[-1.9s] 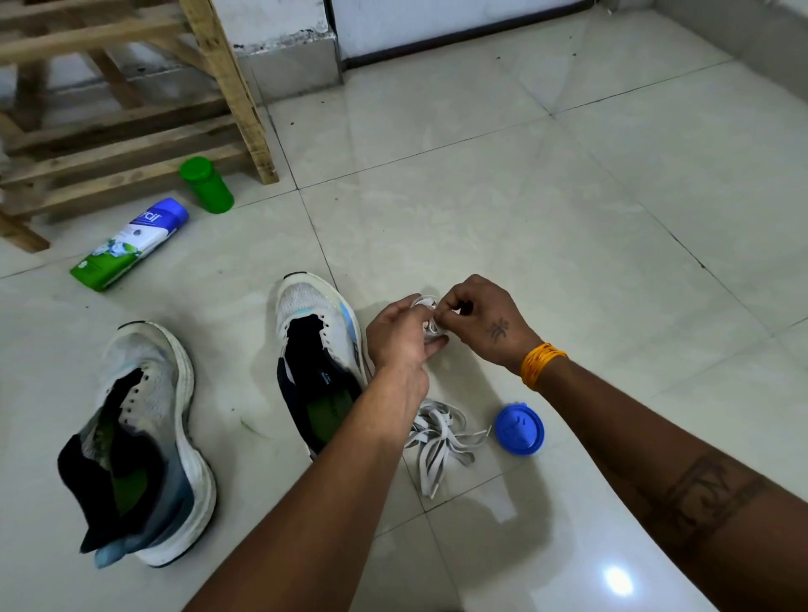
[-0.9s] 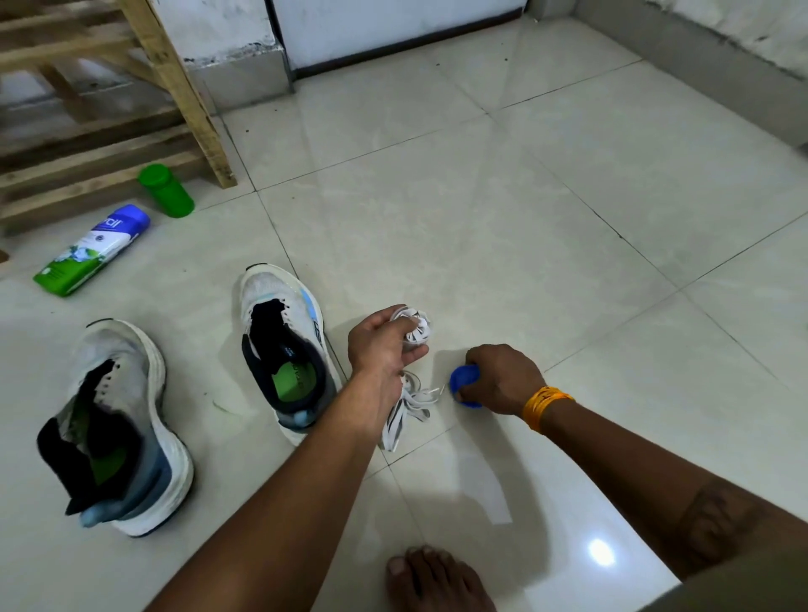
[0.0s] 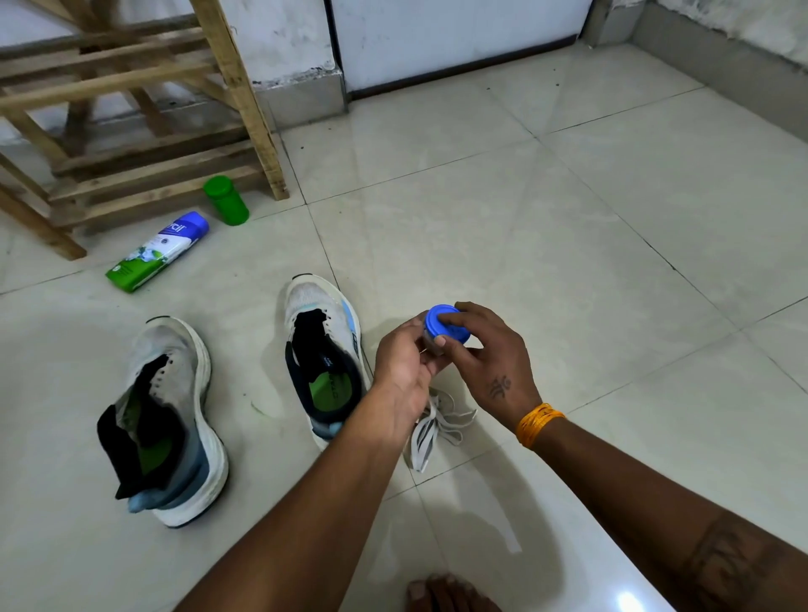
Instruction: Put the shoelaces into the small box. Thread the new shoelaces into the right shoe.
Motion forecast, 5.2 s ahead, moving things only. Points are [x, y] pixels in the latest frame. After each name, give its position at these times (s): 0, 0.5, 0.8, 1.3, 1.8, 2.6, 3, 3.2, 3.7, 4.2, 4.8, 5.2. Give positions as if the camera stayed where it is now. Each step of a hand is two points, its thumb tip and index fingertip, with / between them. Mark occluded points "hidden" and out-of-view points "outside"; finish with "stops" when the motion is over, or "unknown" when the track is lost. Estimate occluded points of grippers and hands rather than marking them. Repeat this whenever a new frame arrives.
small clear plastic box: [436, 341] [433, 335] hidden hidden hidden hidden [162, 65] [163, 62] [155, 62] stops
round blue lid: [446, 323] [440, 318] [437, 315] [431, 305] [283, 213] [150, 51] [149, 41] stops
flat white shoelace: [436, 427] [436, 427] [436, 427] [436, 427] [436, 427] [436, 427] [436, 427] [436, 427] [436, 427] [436, 427] [434, 375] [469, 348]
flat white shoelace: [444, 420] [444, 420] [444, 420] [444, 420] [444, 420] [444, 420] [444, 420] [444, 420] [444, 420] [444, 420] [439, 384] [469, 335]
left hand: [423, 329]/[442, 320] [422, 308]/[433, 313] [422, 309]/[428, 306] [417, 296]/[424, 307] [264, 212]/[259, 206] [140, 53]/[135, 56] [144, 40]/[139, 55] [125, 24]/[126, 48] [221, 163]/[233, 168] [403, 347]/[413, 341] [428, 384]/[437, 366] [434, 359]/[442, 361]
right hand: [444, 337]/[443, 316] [435, 332]/[435, 311] [447, 304]/[443, 316] [443, 291]/[439, 319] [288, 204]/[299, 210] [156, 49]/[155, 46] [167, 56]/[142, 48] [174, 54]/[168, 48] [265, 156]/[255, 159] [426, 324]/[420, 328] [442, 380]/[443, 373] [488, 343]/[487, 343]

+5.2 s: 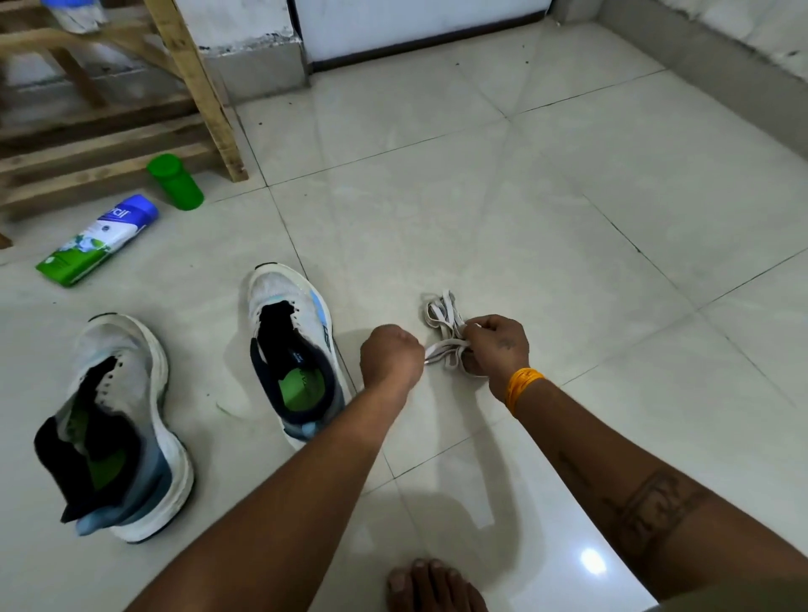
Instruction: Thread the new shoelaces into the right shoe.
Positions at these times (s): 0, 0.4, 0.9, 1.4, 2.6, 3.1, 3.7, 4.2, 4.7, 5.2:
flat white shoelace: [443, 334] [440, 337] [441, 337] [386, 281] [379, 288] [398, 293] [378, 285] [360, 283] [355, 309] [354, 281]
flat white shoelace: [443, 322] [442, 322] [442, 322] [401, 349] stops
left hand: [409, 349]/[417, 351] [402, 369]/[407, 365] [418, 354]/[419, 351] [349, 264]/[355, 259] [346, 277]/[361, 267] [380, 293]/[397, 285] [337, 272]/[347, 285] [306, 274]/[316, 274] [295, 269]/[308, 273] [318, 274]/[321, 267]
right hand: [463, 330]/[462, 331] [458, 341]/[459, 333] [457, 346]/[458, 332] [396, 281]/[397, 285] [418, 290]/[412, 285] [413, 292]/[407, 287] [409, 295]/[402, 290] [399, 301]/[395, 297] [397, 309]/[393, 304] [393, 307]/[391, 303]

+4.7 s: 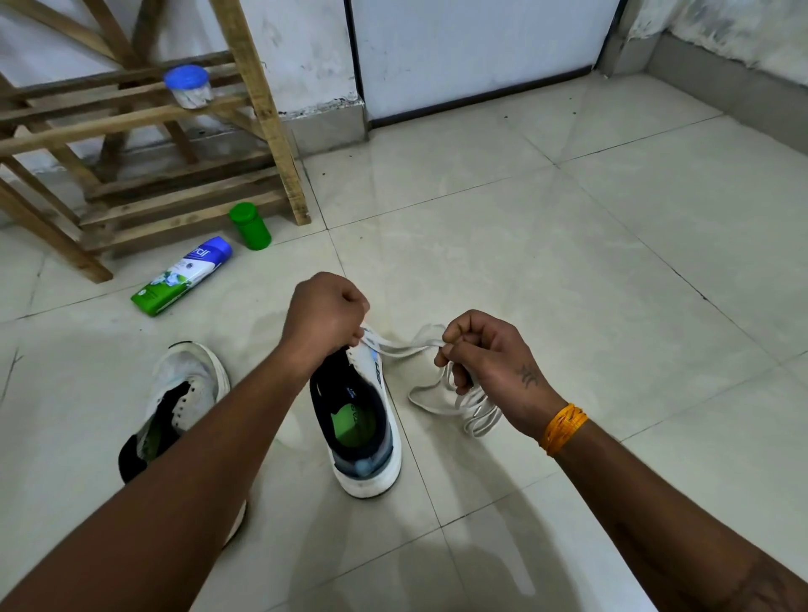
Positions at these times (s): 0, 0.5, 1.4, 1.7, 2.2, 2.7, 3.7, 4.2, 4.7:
flat white shoelace: [404, 346] [403, 319] [403, 325] [378, 285] [352, 303] [321, 313] [386, 323] [381, 325] [380, 325]
white and blue sneaker: [353, 401] [353, 401] [353, 401] [353, 401] [353, 401] [353, 401] [351, 406] [354, 415] [358, 420]
left hand: [355, 307]/[367, 312] [376, 313]/[379, 306] [386, 313]/[390, 314] [355, 278]/[356, 268] [326, 288]/[328, 279] [310, 299]/[308, 296] [310, 363]/[319, 365] [313, 372]/[324, 368] [315, 378]/[324, 371]
right hand: [451, 349]/[448, 345] [448, 347]/[445, 344] [431, 332]/[425, 328] [403, 288]/[402, 295] [359, 294]/[344, 272] [321, 310]/[319, 308] [332, 349]/[333, 356] [332, 355]/[338, 365] [328, 363]/[337, 373]

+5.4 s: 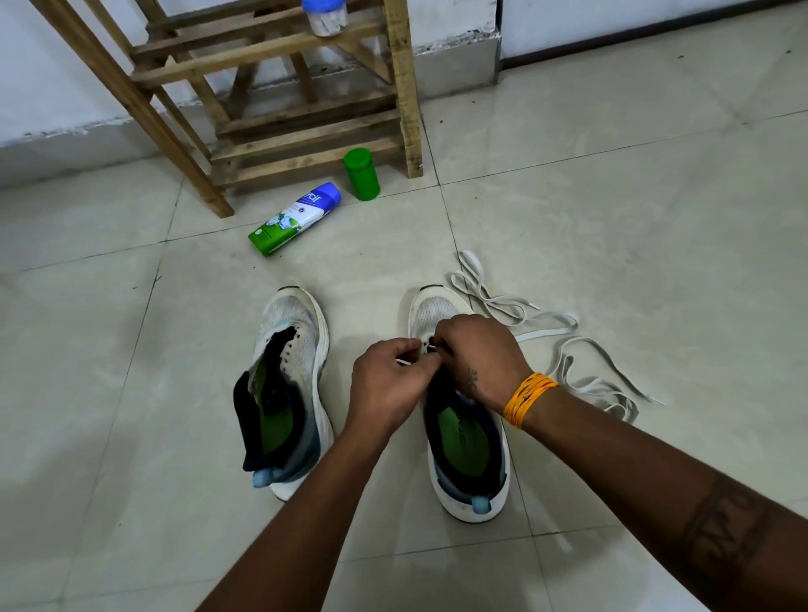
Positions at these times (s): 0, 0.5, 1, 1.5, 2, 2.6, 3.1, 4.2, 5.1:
flat white shoelace: [499, 305] [500, 306] [501, 304] [502, 305] [501, 306] [501, 307] [501, 307] [493, 304] [469, 318]
white and blue sneaker: [461, 406] [463, 407] [457, 408] [456, 411] [453, 411] [449, 411] [448, 408] [461, 378] [465, 385]
left hand: [435, 354]/[426, 344] [413, 355]/[412, 358] [414, 356]/[424, 344] [414, 354]/[426, 345] [419, 351]/[430, 343] [418, 350]/[428, 337] [410, 334]/[421, 336] [425, 325]/[428, 326] [377, 349]/[376, 341]
right hand: [442, 352]/[450, 352] [437, 340]/[446, 344] [434, 343]/[448, 350] [432, 350]/[447, 354] [437, 347]/[446, 352] [438, 344]/[443, 352] [432, 341]/[434, 338] [481, 359]/[478, 337] [495, 358]/[485, 335]

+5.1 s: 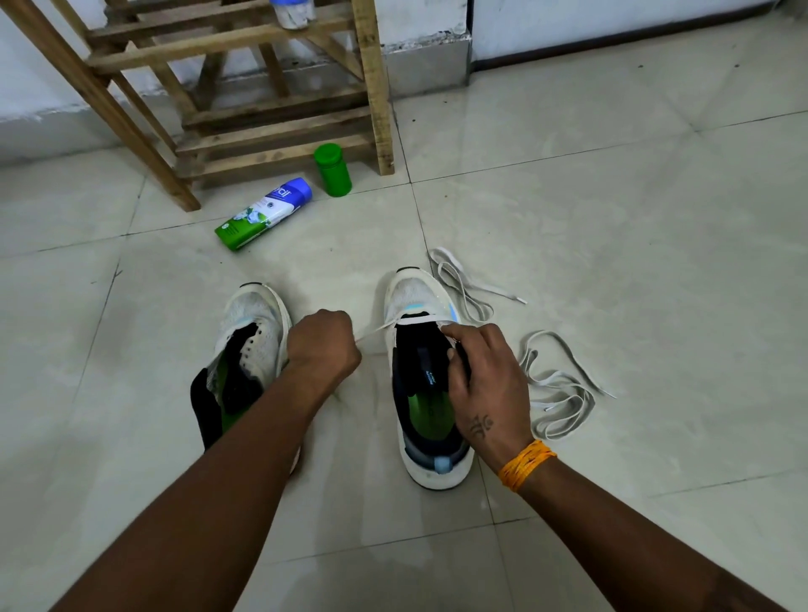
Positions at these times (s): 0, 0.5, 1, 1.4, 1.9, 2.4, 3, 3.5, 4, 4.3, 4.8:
flat white shoelace: [436, 313] [432, 312] [432, 305] [437, 298] [433, 318] [433, 316] [449, 289] [436, 291] [432, 301] [411, 315] [418, 315]
left hand: [344, 344]/[344, 336] [336, 347]/[336, 339] [341, 344]/[344, 337] [344, 339]/[346, 334] [347, 339]/[342, 343] [405, 305]/[410, 302] [444, 283]/[448, 302] [432, 289]/[447, 288] [414, 299]/[426, 294] [379, 302]/[393, 288] [406, 312]/[416, 291]
right hand: [457, 351]/[448, 329] [457, 351]/[448, 330] [455, 351]/[446, 331] [455, 353]/[445, 332] [457, 353]/[445, 333] [457, 321]/[451, 324] [453, 297]/[452, 297] [440, 292]/[441, 294] [440, 302]/[440, 302] [445, 311]/[441, 309] [432, 316]/[433, 317]

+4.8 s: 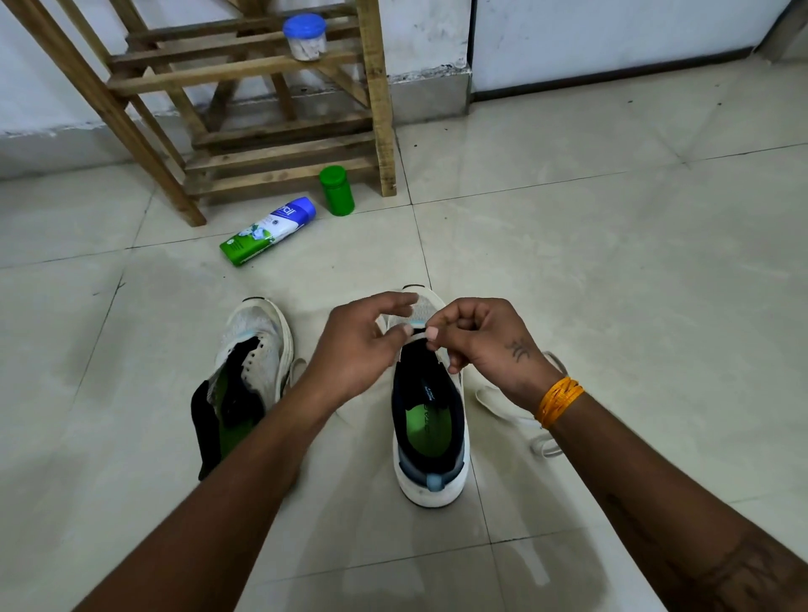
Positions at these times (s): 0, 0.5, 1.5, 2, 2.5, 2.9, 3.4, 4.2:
flat white shoelace: [419, 332] [430, 334] [342, 369] [341, 369] [342, 370] [336, 375] [413, 330] [411, 332]
left hand: [408, 329]/[418, 309] [422, 336]/[426, 334] [419, 337]/[421, 348] [426, 335]/[428, 342] [431, 335]/[431, 337] [422, 340]/[426, 331] [387, 363]/[390, 338] [389, 368]/[396, 344]
right hand: [433, 334]/[434, 335] [448, 335]/[442, 327] [446, 343]/[438, 340] [447, 344]/[436, 336] [450, 335]/[442, 341] [447, 324]/[446, 331] [488, 319]/[484, 326] [452, 332]/[454, 325]

